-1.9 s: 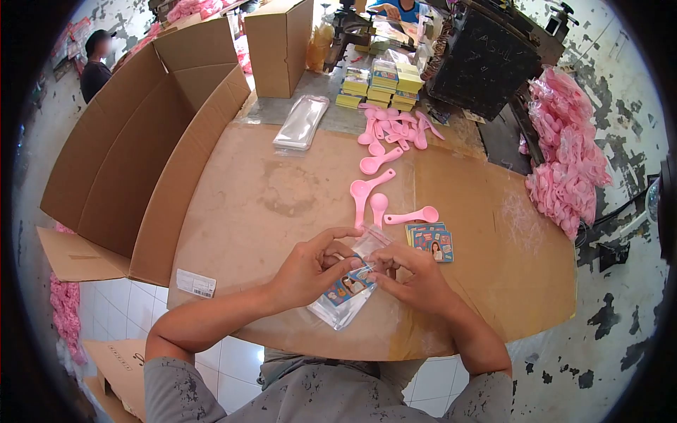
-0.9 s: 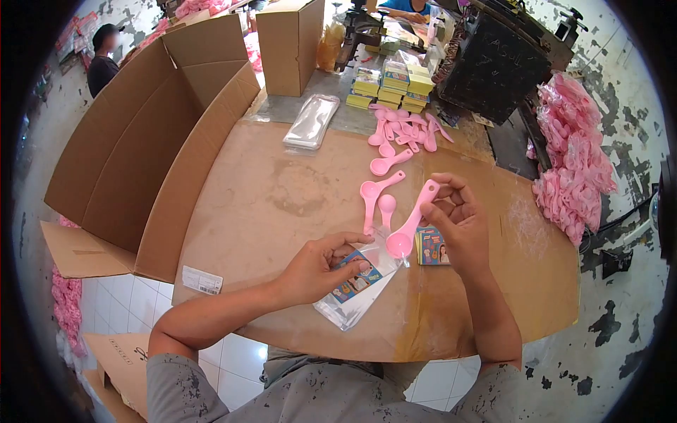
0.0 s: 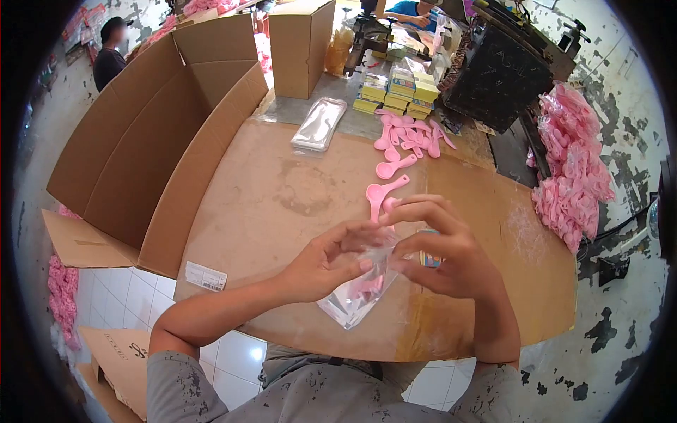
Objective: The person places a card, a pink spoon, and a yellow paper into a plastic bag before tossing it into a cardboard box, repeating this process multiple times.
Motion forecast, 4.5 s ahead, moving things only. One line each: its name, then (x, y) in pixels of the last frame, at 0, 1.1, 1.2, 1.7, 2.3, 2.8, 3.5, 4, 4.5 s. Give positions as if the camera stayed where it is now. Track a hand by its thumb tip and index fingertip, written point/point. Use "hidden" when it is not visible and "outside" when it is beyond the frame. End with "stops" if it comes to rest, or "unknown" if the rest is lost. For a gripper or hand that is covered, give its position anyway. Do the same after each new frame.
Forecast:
blue picture card with yellow back: hidden (364, 300) (362, 301) (361, 290) (368, 286) (369, 283) (375, 275) (378, 275) (377, 270)
clear plastic bag: (363, 277) (361, 294) (360, 295) (361, 286) (369, 283) (369, 281) (375, 275) (378, 278) (377, 273)
left hand: (367, 264)/(379, 236) (363, 275)/(370, 239) (364, 277)/(373, 241) (364, 257)/(375, 231) (367, 258)/(376, 238) (368, 254)/(375, 242) (364, 252)/(373, 243) (360, 258)/(373, 249) (362, 255)/(372, 240)
right hand: (398, 261)/(396, 255) (381, 256)/(381, 236) (384, 250)/(381, 235) (531, 228)/(530, 224) (533, 219)/(532, 209) (479, 219)/(480, 204) (397, 253)/(393, 246) (402, 259)/(398, 251) (393, 270)/(392, 237)

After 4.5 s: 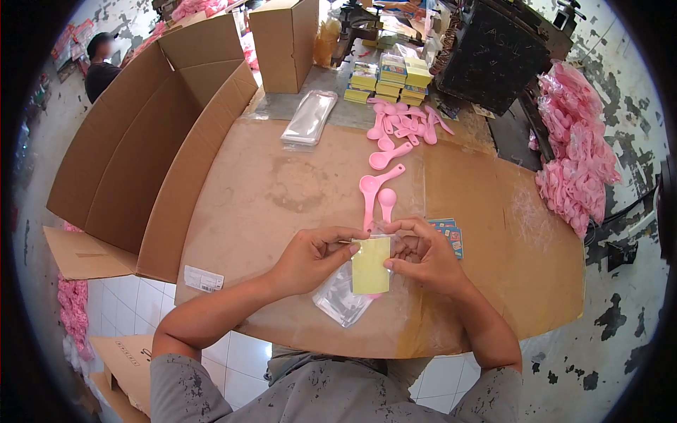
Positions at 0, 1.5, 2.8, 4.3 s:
blue picture card with yellow back: (449, 241) (449, 241) (412, 222) (350, 272)
clear plastic bag: (345, 289) (366, 279) (348, 278) (348, 274)
left hand: (355, 251)/(366, 235) (364, 279)/(387, 258) (363, 248)/(369, 252) (360, 248)/(368, 240)
right hand: (388, 265)/(386, 231) (552, 213)/(552, 204) (439, 223)/(433, 211) (403, 222)/(393, 210)

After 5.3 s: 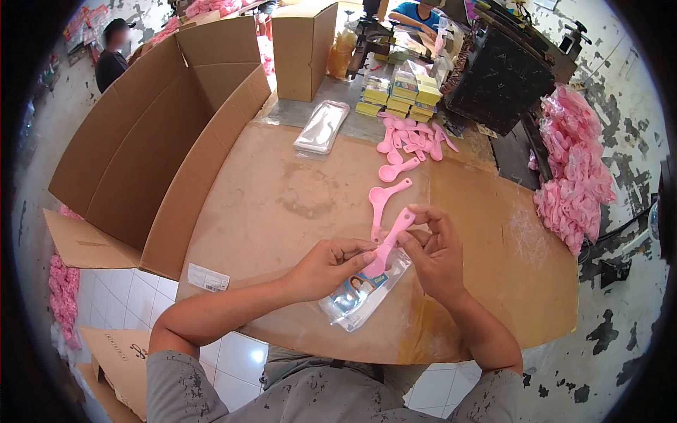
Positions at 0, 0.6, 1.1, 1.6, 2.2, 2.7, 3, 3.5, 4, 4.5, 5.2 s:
blue picture card with yellow back: (355, 290) (359, 305) (363, 302) (367, 299) (369, 294) (380, 286) (382, 286) (386, 281) (388, 284) (387, 277) hidden
clear plastic bag: (355, 289) (357, 296) (364, 284) (362, 297) (369, 291) (380, 284) (381, 286) (384, 283) (386, 287) (386, 279) hidden
pink plastic spoon: (388, 244) (352, 304) (376, 284) (349, 315) hidden hidden hidden hidden hidden hidden (176, 159)
left hand: (373, 258)/(383, 251) (374, 270)/(390, 260) (377, 287)/(391, 245) (371, 274)/(377, 244) (368, 259)/(380, 239) (369, 258)/(381, 244) (370, 262)/(379, 249) (368, 260)/(375, 253) (368, 264)/(377, 257) (370, 255)/(379, 240) (345, 235)/(343, 220)
right hand: (403, 236)/(411, 207) (394, 270)/(390, 262) (397, 258)/(408, 253) (386, 261)/(387, 245) (539, 237)/(538, 230) (508, 234)/(508, 219) (400, 273)/(395, 252) (407, 262)/(402, 254) (415, 271)/(405, 261) (403, 277)/(397, 253) (448, 251)/(447, 233)

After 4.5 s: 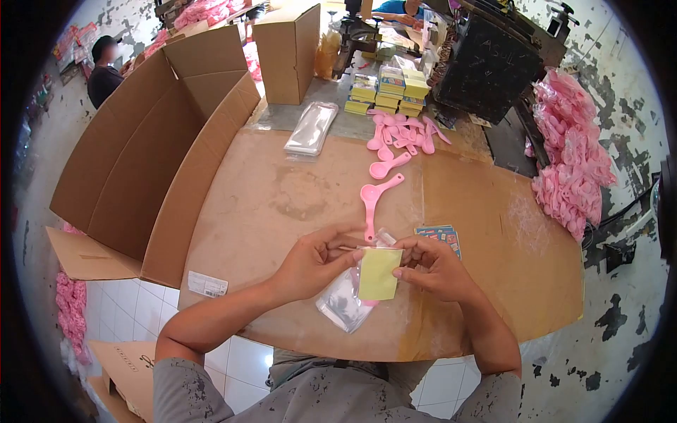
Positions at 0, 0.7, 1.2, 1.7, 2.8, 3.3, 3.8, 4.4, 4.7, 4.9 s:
blue picture card with yellow back: (441, 240) (439, 245) (441, 244) (397, 265) (398, 251) (370, 258) (344, 268) (349, 268) (346, 284) (343, 276)
clear plastic bag: (349, 295) (349, 295) (374, 268) (372, 268) (352, 278) (338, 278) (326, 267) (338, 269) (337, 282) (327, 276)
pink plastic spoon: (369, 210) (369, 210) (369, 210) (369, 210) (369, 210) (369, 210) (370, 209) (399, 241) (395, 251) (398, 240)
left hand: (361, 253)/(369, 238) (336, 234)/(334, 219) (357, 254)/(357, 246) (351, 251)/(356, 248) (362, 257)/(366, 257) (359, 257)/(364, 250) (352, 243)/(358, 231) (358, 253)/(365, 240) (361, 260)/(372, 250) (357, 256)/(366, 244)
right hand: (397, 273)/(389, 250) (443, 244)/(442, 226) (444, 240)/(446, 229) (411, 269)/(399, 259) (414, 254)/(410, 235) (387, 247)/(388, 233) (371, 212)/(377, 212) (407, 245)/(402, 237) (399, 245)/(397, 240) (402, 235)/(403, 232)

